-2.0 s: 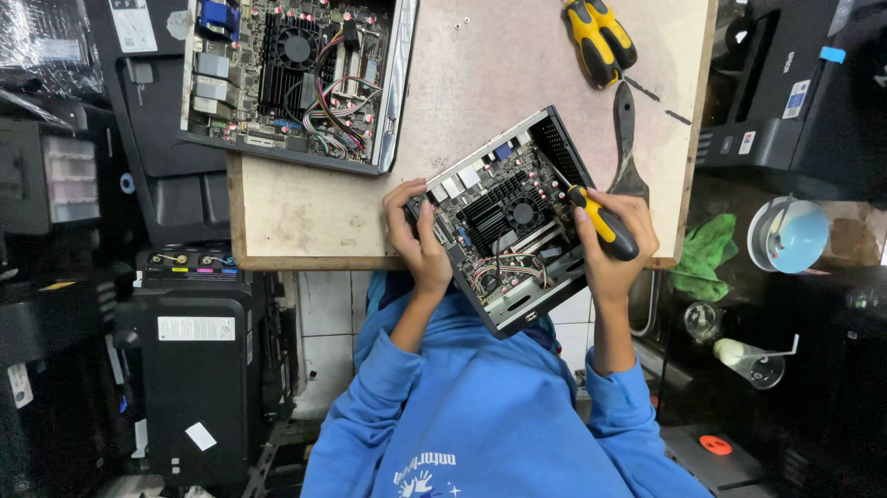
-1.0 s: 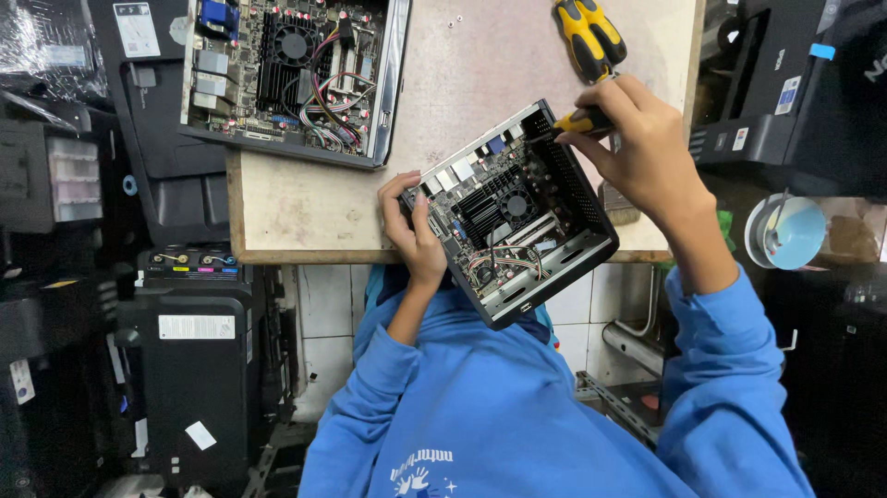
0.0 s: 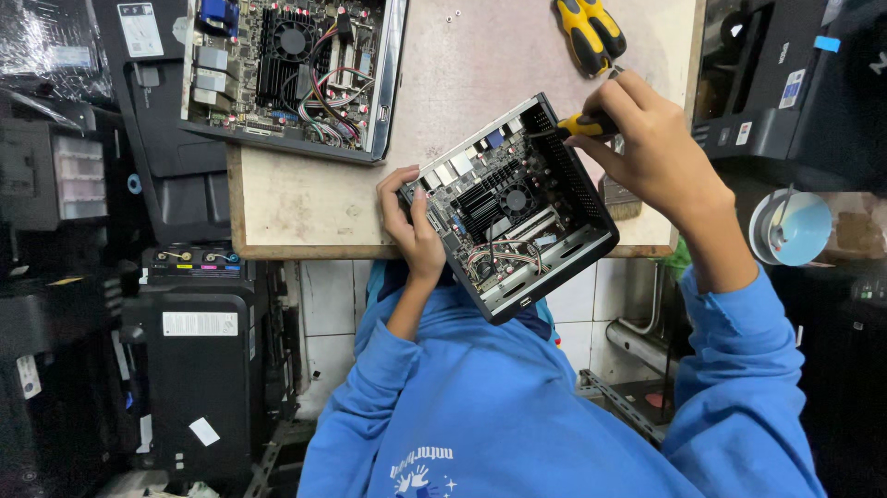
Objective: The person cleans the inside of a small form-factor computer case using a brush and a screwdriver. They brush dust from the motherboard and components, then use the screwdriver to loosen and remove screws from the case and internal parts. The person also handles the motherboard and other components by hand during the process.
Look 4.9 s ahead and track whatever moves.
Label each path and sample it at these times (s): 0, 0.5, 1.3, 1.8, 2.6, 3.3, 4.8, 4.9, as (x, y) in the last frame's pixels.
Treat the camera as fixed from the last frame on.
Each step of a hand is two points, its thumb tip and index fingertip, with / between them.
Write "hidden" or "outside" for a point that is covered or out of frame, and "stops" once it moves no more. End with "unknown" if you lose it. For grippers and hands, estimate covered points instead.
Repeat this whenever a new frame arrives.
open black mini PC case with motherboard: (507, 209) (522, 209) (529, 214) (527, 211) (521, 210) (527, 210) stops
yellow and black screwdriver: (581, 126) (560, 108) (572, 129) (568, 118) (572, 111) (574, 115) (584, 110) (586, 112)
left hand: (414, 190)/(416, 177) (484, 158)/(468, 133) (593, 152)/(580, 71) (585, 138)/(570, 51) (571, 137)/(574, 59) (571, 133)/(580, 59) (564, 127)/(574, 111) (574, 135)/(576, 103)
right hand: (575, 140)/(595, 115) (553, 111)/(595, 77) (587, 106)/(600, 115) (570, 84)/(605, 87) (572, 83)/(607, 62) (602, 85)/(603, 79) (575, 113)/(580, 92) (595, 124)/(584, 104)

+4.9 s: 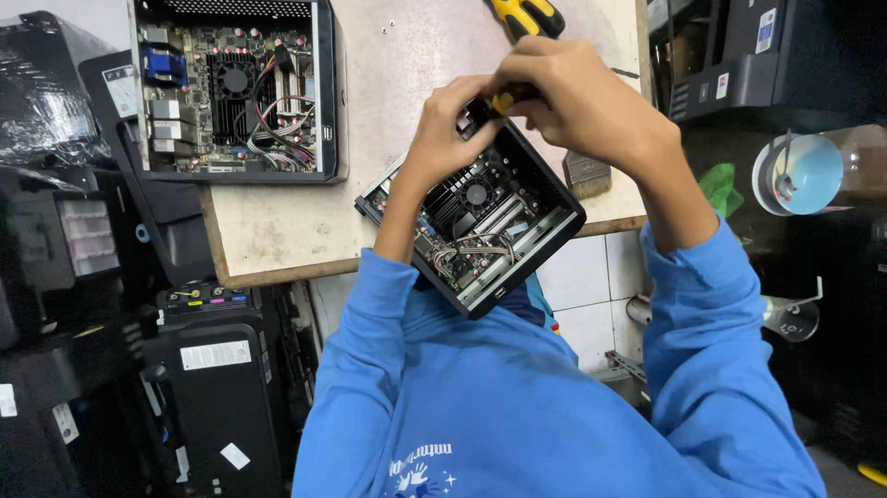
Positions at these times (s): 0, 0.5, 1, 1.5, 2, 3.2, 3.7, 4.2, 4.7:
open black mini PC case with motherboard: (471, 203) (468, 207) (471, 203) (472, 204) (472, 205) (463, 175) stops
yellow and black screwdriver: (504, 101) (494, 93) (521, 104) (491, 97) (510, 112) (576, 171) (574, 176) (604, 183) (598, 183)
left hand: (507, 124)/(503, 93) (491, 125)/(488, 102) (454, 145)/(452, 113) (442, 141)/(460, 114) (436, 146)/(448, 119) (373, 35)/(377, 45) (386, 16)/(389, 15) (498, 137)/(500, 134) (497, 139)/(500, 136)
right hand: (516, 111)/(500, 93) (487, 106)/(507, 93) (504, 114)/(492, 85) (512, 104)/(498, 91) (515, 126)/(512, 106) (590, 200)/(589, 198) (588, 202)/(588, 200) (583, 199)/(598, 188) (574, 200)/(588, 187)

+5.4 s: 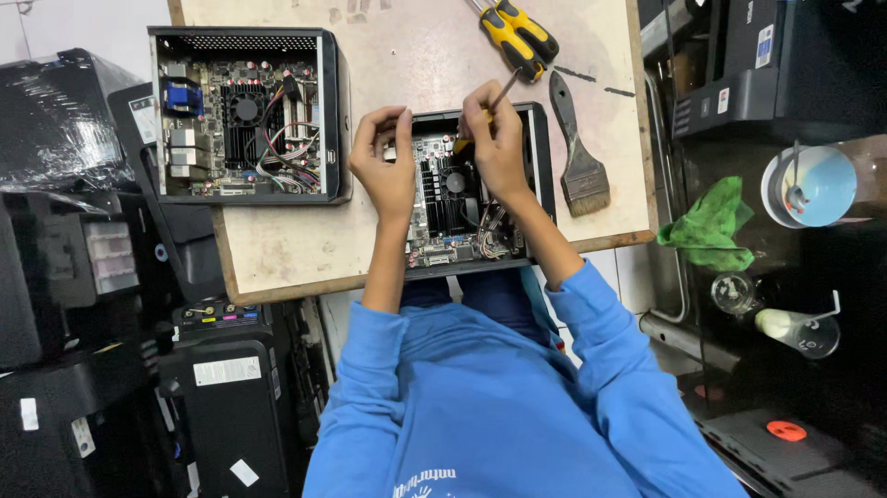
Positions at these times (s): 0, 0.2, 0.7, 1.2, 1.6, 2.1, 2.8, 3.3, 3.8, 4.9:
yellow and black screwdriver: (478, 125) (481, 109) (474, 106) (448, 76) (439, 76) (596, 137) (552, 140) (555, 163) stops
left hand: (407, 114)/(407, 110) (405, 112)/(405, 110) (399, 111)/(400, 110) (385, 104)/(385, 103) (390, 98)/(389, 96) (446, 116)/(440, 110) (349, 210)/(362, 217) (341, 224)/(366, 232) (341, 224)/(367, 230) (476, 260)/(483, 261)
right hand: (472, 97)/(468, 117) (485, 83)/(467, 92) (481, 72)/(457, 106) (436, 59)/(442, 103) (424, 62)/(439, 103) (638, 99)/(588, 120) (556, 141)/(551, 112) (420, 249)/(410, 207) (394, 249)/(392, 201) (446, 168)/(448, 147)

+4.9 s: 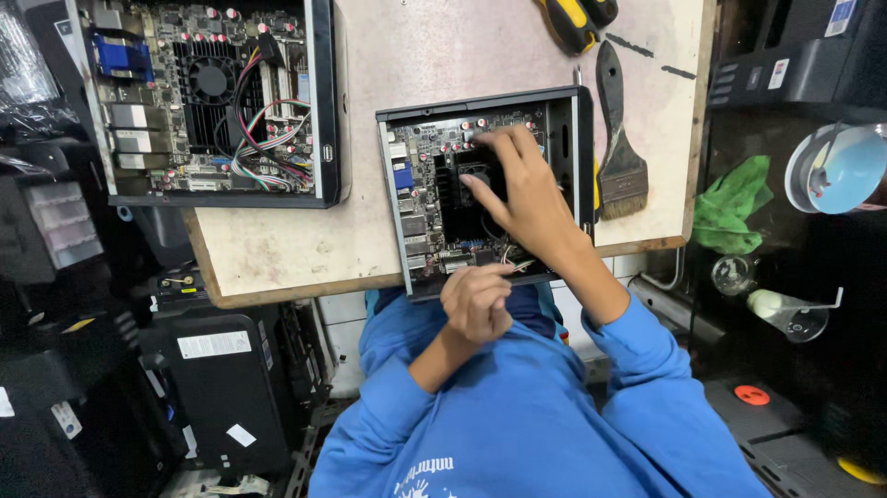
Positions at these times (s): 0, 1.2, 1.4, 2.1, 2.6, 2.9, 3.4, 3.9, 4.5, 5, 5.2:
left hand: (503, 298)/(506, 290) (412, 260)/(416, 260) (381, 248)/(376, 246) (376, 237)/(370, 235) (389, 245)/(376, 253) (419, 204)/(409, 202) (536, 108)/(549, 110) (525, 107)/(545, 117) (529, 101)/(548, 117) (532, 106)/(550, 118) (547, 105)/(549, 104)
right hand: (468, 174)/(472, 147) (597, 195)/(588, 194) (594, 228)/(587, 226) (583, 209)/(579, 206) (582, 212)/(578, 206) (578, 214)/(575, 207) (589, 209)/(579, 207) (592, 210)/(579, 206) (593, 212)/(580, 207) (595, 213)/(585, 205) (579, 256)/(575, 245)

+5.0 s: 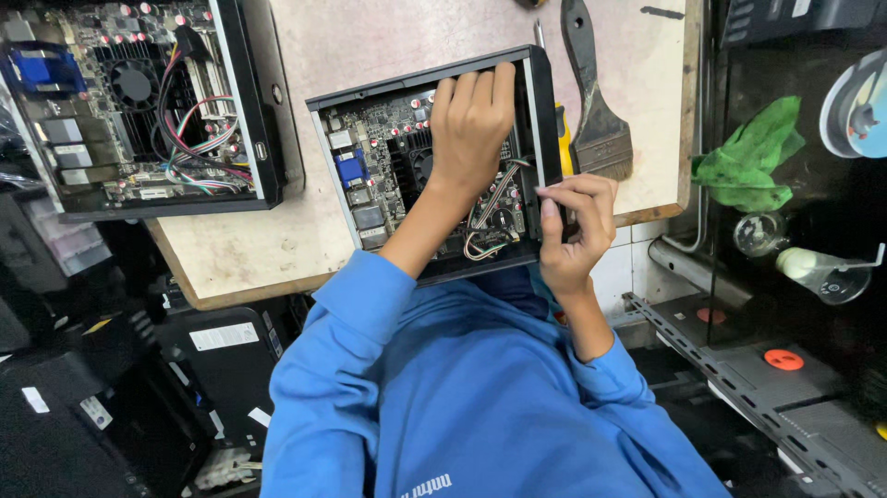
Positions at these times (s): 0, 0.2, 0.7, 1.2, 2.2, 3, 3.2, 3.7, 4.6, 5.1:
open black mini PC case with motherboard: (439, 169) (439, 169) (448, 178) (447, 210) (411, 219) stops
yellow and black screwdriver: (561, 125) (561, 125) (561, 125) (561, 125) (545, 131) (520, 309) (521, 315) (514, 311) (470, 300) (508, 287)
small silver screw: hidden hidden hidden hidden hidden (403, 258) (408, 258) (404, 259) (397, 247) (455, 225)
left hand: (479, 82)/(500, 93) (486, 82)/(490, 79) (355, 46)/(357, 41) (314, 196)/(315, 194) (339, 307)/(327, 297) (395, 259)/(400, 244) (398, 257)/(408, 242) (393, 256)/(401, 245) (393, 270)/(375, 226) (330, 195)/(322, 164)
right hand: (554, 199)/(545, 190) (534, 250)/(530, 238) (504, 289)/(508, 292) (508, 265)/(555, 246) (543, 173)/(558, 130) (528, 340)/(539, 298) (528, 342)/(540, 304) (519, 332)/(531, 300) (474, 320)/(480, 289) (506, 314)/(519, 282)

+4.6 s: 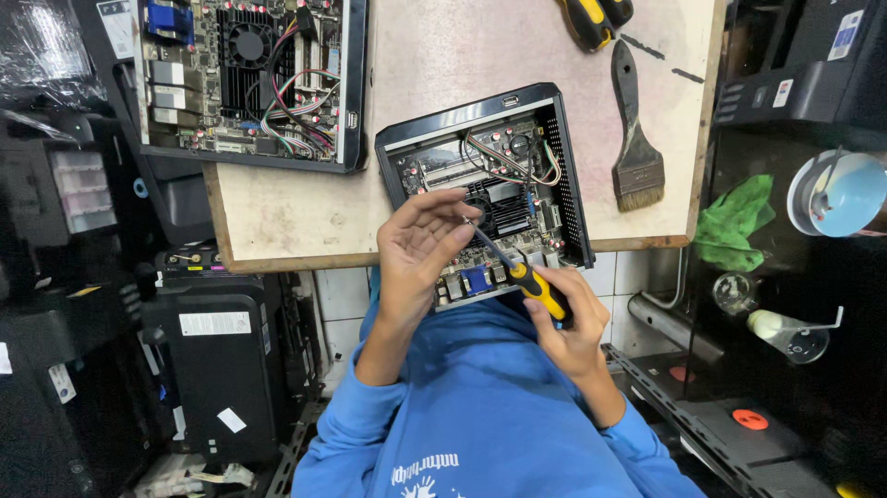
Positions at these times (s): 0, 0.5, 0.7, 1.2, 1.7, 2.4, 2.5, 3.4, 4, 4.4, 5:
open black mini PC case with motherboard: (485, 196) (486, 198) (486, 197) (498, 218) stops
yellow and black screwdriver: (525, 277) (558, 272) (597, 259) (644, 242) (628, 235) (582, 198) (581, 195) (569, 173) (655, 216) (614, 188) (577, 157)
small silver screw: (467, 220) (520, 210) (562, 179) (604, 145) (564, 140) (502, 133) (504, 132) hidden hidden hidden hidden
left hand: (475, 231)/(462, 192) (430, 158)/(427, 131) (422, 147)/(423, 121) (425, 204)/(407, 173) (407, 234)/(398, 204) (410, 229)/(396, 203) (412, 228)/(397, 203) (413, 227)/(398, 203) (441, 225)/(435, 203) (502, 189)/(503, 149) (505, 186)/(502, 156)
right hand: (529, 294)/(538, 267) (557, 293)/(569, 267) (593, 278)/(613, 258) (644, 265)/(666, 246) (638, 256)/(670, 250) (577, 208)/(617, 204) (575, 204)/(614, 200) (554, 175)/(598, 169) (673, 230)/(734, 236) (620, 204)/(694, 203) (563, 171)/(626, 155)

